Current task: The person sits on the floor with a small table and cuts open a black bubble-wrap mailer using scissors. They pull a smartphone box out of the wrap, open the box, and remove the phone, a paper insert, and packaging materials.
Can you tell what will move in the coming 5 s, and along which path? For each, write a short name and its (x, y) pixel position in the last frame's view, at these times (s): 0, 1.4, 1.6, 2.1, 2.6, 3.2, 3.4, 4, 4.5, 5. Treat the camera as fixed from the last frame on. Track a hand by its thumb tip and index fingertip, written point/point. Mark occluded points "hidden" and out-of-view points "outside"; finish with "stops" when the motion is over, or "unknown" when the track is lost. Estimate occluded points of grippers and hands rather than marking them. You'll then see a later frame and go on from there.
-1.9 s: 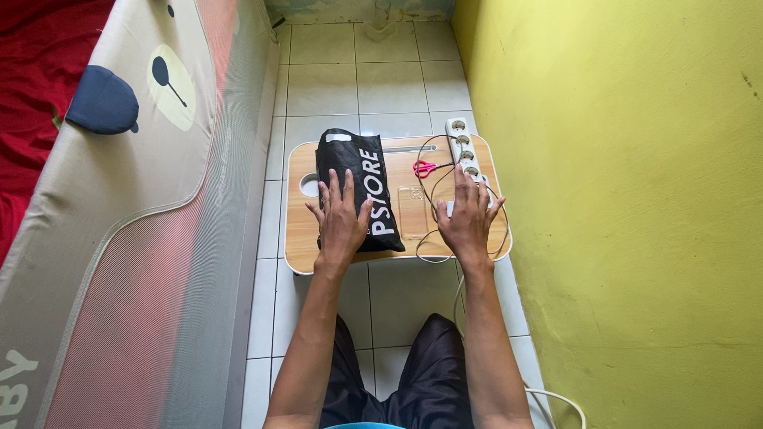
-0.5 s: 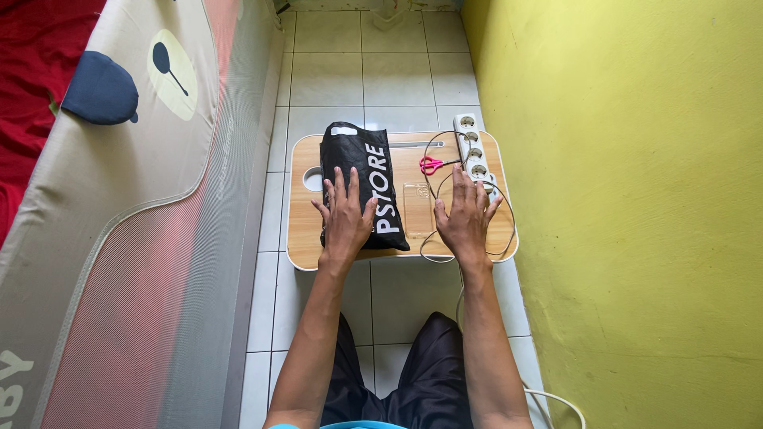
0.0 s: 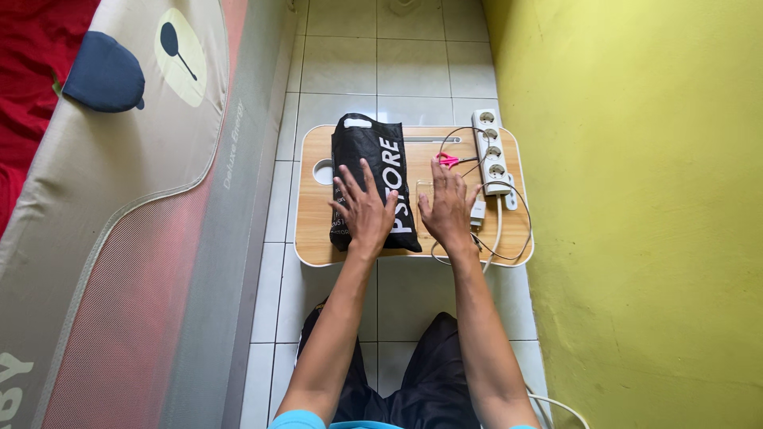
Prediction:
black tote bag with white lettering: (372, 182) (378, 196) (376, 194) (376, 194) (383, 186) (344, 192) (301, 174) (273, 205) stops
black bubble-wrap mailer: hidden hidden hidden hidden hidden (455, 172) (469, 164) (415, 197) (400, 171) (384, 193)
left hand: (396, 193)/(361, 160) (325, 159)/(327, 164) (322, 168)/(324, 173) (313, 171)/(320, 179) (311, 157)/(321, 164) (270, 175)/(273, 180) (236, 205)/(234, 206) (392, 193)/(383, 174) (376, 181)/(369, 178) (373, 186)/(366, 194)
right hand: (420, 197)/(436, 160) (418, 186)/(410, 171) (407, 179)/(404, 165) (410, 178)/(412, 169) (428, 175)/(432, 163) (486, 166)/(489, 156) (506, 166)/(503, 157) (436, 178)/(449, 147) (406, 183)/(423, 163) (399, 191)/(407, 175)

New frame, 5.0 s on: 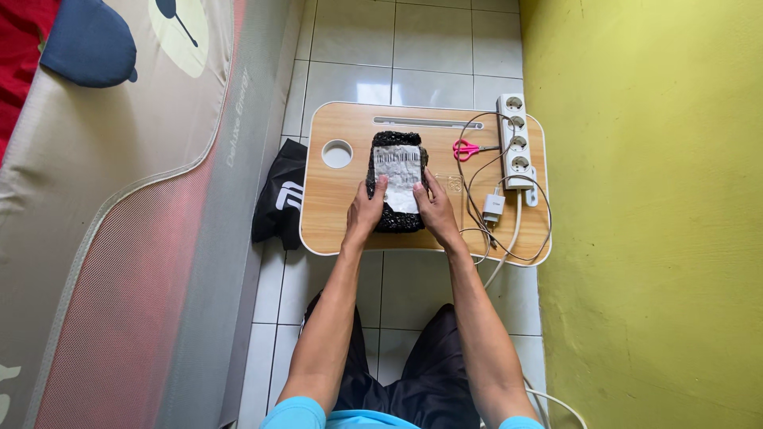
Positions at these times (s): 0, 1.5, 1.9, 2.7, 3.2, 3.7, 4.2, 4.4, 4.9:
black bubble-wrap mailer: (397, 181) (406, 185) (386, 183) (374, 182) stops
pink-handled scissors: (472, 149) (472, 149) (472, 149) (421, 159) (418, 167) (417, 175) (405, 209) stops
left hand: (385, 173)/(377, 180) (408, 180)/(370, 146) (388, 173)/(361, 167) (400, 189)/(379, 150) (396, 187)/(380, 183) (394, 195)/(380, 192) (388, 190)/(379, 190) (386, 189)/(380, 188) (385, 187)/(382, 184)
right hand: (414, 181)/(423, 162) (428, 172)/(417, 167) (435, 162)/(450, 155) (421, 175)/(427, 170) (420, 173)/(428, 173) (417, 182)/(426, 177) (421, 206)/(400, 211) (422, 206)/(396, 215) (418, 207)/(393, 213)

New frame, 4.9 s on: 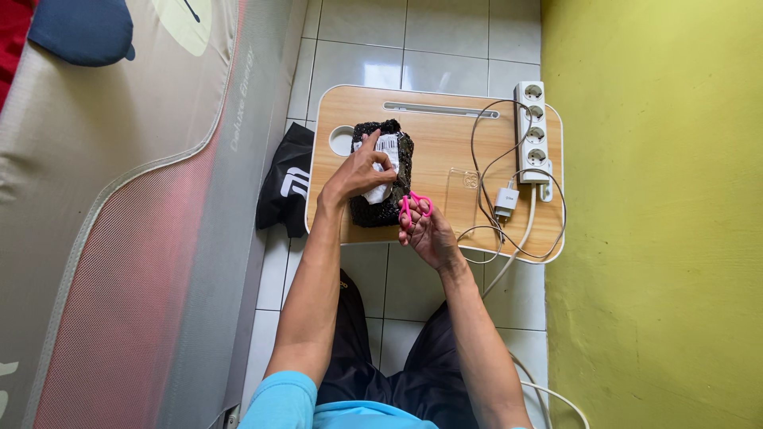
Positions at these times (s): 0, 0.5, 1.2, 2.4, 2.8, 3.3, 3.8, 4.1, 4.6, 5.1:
pink-handled scissors: (410, 201) (407, 196) (406, 186) (410, 208) (408, 201) (417, 211) (419, 226) (417, 231) (409, 220) (413, 212)
left hand: (394, 177)/(390, 174) (395, 175)/(392, 170) (394, 177)/(389, 172) (363, 155)/(369, 131) (373, 173)/(381, 140) (391, 197)/(380, 181) (380, 187)/(378, 181) (381, 186)/(392, 178) (380, 187)/(385, 179) (375, 190)/(376, 187)
right hand: (427, 200)/(402, 204) (418, 198)/(399, 196) (417, 188)/(400, 186) (425, 209)/(406, 215) (424, 201)/(406, 205) (426, 211)/(416, 211) (438, 222)/(413, 230) (439, 229)/(408, 232) (430, 217)/(399, 220) (433, 207)/(407, 217)

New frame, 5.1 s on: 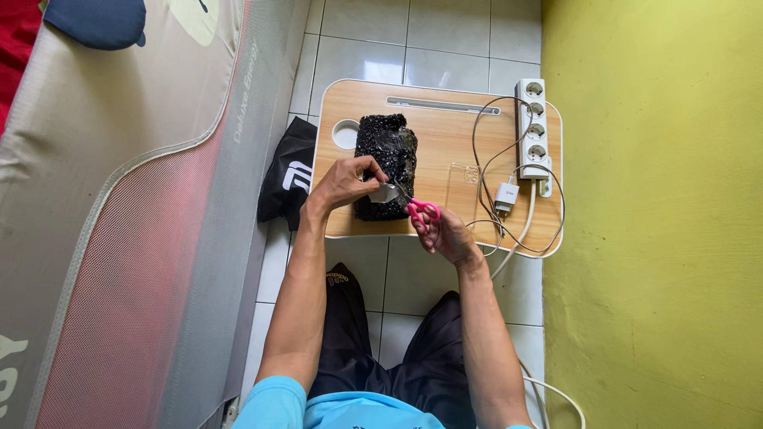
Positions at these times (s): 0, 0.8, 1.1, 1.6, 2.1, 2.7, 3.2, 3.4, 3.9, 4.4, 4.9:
pink-handled scissors: (416, 205) (405, 195) (401, 198) (396, 203) (419, 203) (417, 224) (414, 222) (413, 224) (410, 220) (414, 212) (411, 208)
left hand: (378, 183)/(379, 179) (369, 184)/(375, 176) (363, 191)/(364, 184) (356, 185)/(354, 184) (387, 170)/(380, 167) (394, 208)/(388, 195) (386, 200)/(380, 192) (386, 196)/(380, 189) (383, 190)/(378, 185) (389, 186)/(384, 181) (391, 192)/(385, 186)
right hand: (435, 200)/(409, 211) (416, 197)/(402, 191) (409, 200)/(398, 196) (402, 205)/(391, 204) (423, 206)/(413, 203) (432, 223)/(411, 225) (432, 223)/(404, 223) (431, 226)/(402, 225) (424, 222)/(401, 218) (416, 227)/(423, 208) (414, 220)/(420, 200)

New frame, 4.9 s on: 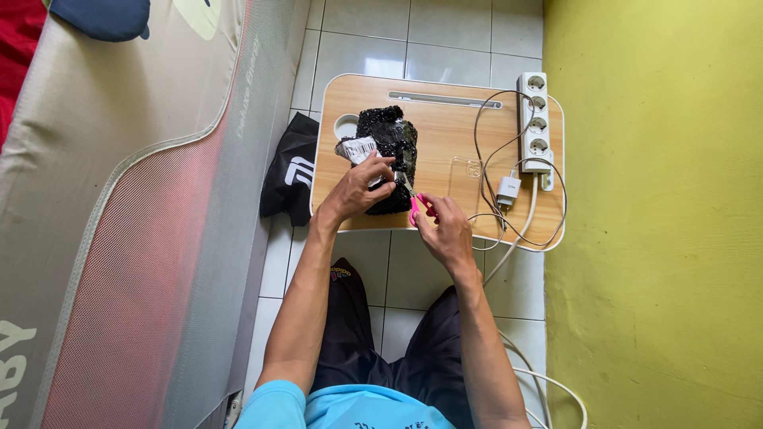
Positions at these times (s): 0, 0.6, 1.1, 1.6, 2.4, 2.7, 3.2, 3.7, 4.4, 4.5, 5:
pink-handled scissors: (414, 201) (417, 200) (419, 198) (418, 195) (422, 170) (415, 169) (412, 188) (407, 174) (417, 168) stops
left hand: (393, 185)/(388, 180) (400, 189)/(390, 175) (407, 176)/(405, 168) (402, 169)/(401, 162) (374, 158)/(374, 150) (391, 160)/(383, 133) (402, 165)/(390, 144) (390, 153)/(393, 141) (405, 155)/(402, 141) (407, 153)/(405, 137) (405, 145)/(401, 140)
right hand: (416, 214)/(422, 194) (419, 213)/(425, 195) (419, 212)/(426, 196) (415, 209)/(425, 195) (416, 181)/(428, 167) (411, 180)/(421, 167) (409, 197)/(419, 184) (412, 178)/(405, 179) (424, 172)/(411, 168) (425, 171)/(412, 166) (419, 176)/(413, 172)

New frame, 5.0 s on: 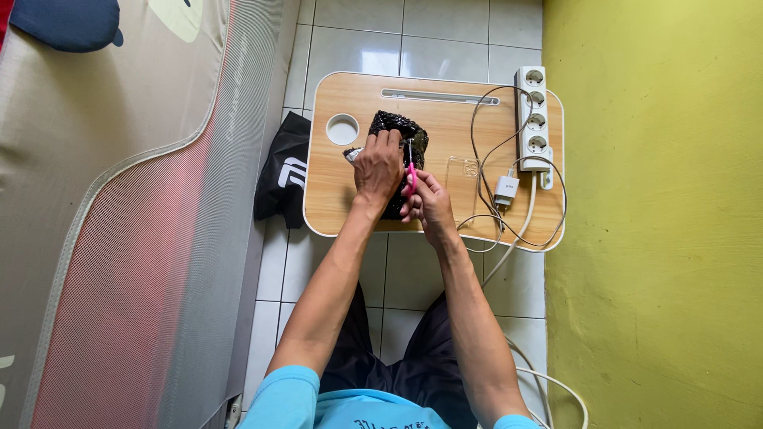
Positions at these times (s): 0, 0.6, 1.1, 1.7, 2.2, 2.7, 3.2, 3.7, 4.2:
left hand: (399, 146)/(395, 141) (404, 153)/(394, 144) (398, 152)/(394, 141) (400, 147)/(394, 142) (384, 139)/(386, 132) (398, 143)/(392, 135) (395, 143)/(389, 135) (395, 146)/(390, 138) (376, 130)/(371, 130)
right hand: (414, 177)/(408, 173) (419, 182)/(411, 176) (426, 178)/(406, 175) (428, 171)/(410, 170) (425, 167)/(405, 168) (426, 169)/(404, 170) (426, 168)/(400, 170) (417, 175)/(402, 168) (430, 173)/(409, 172)

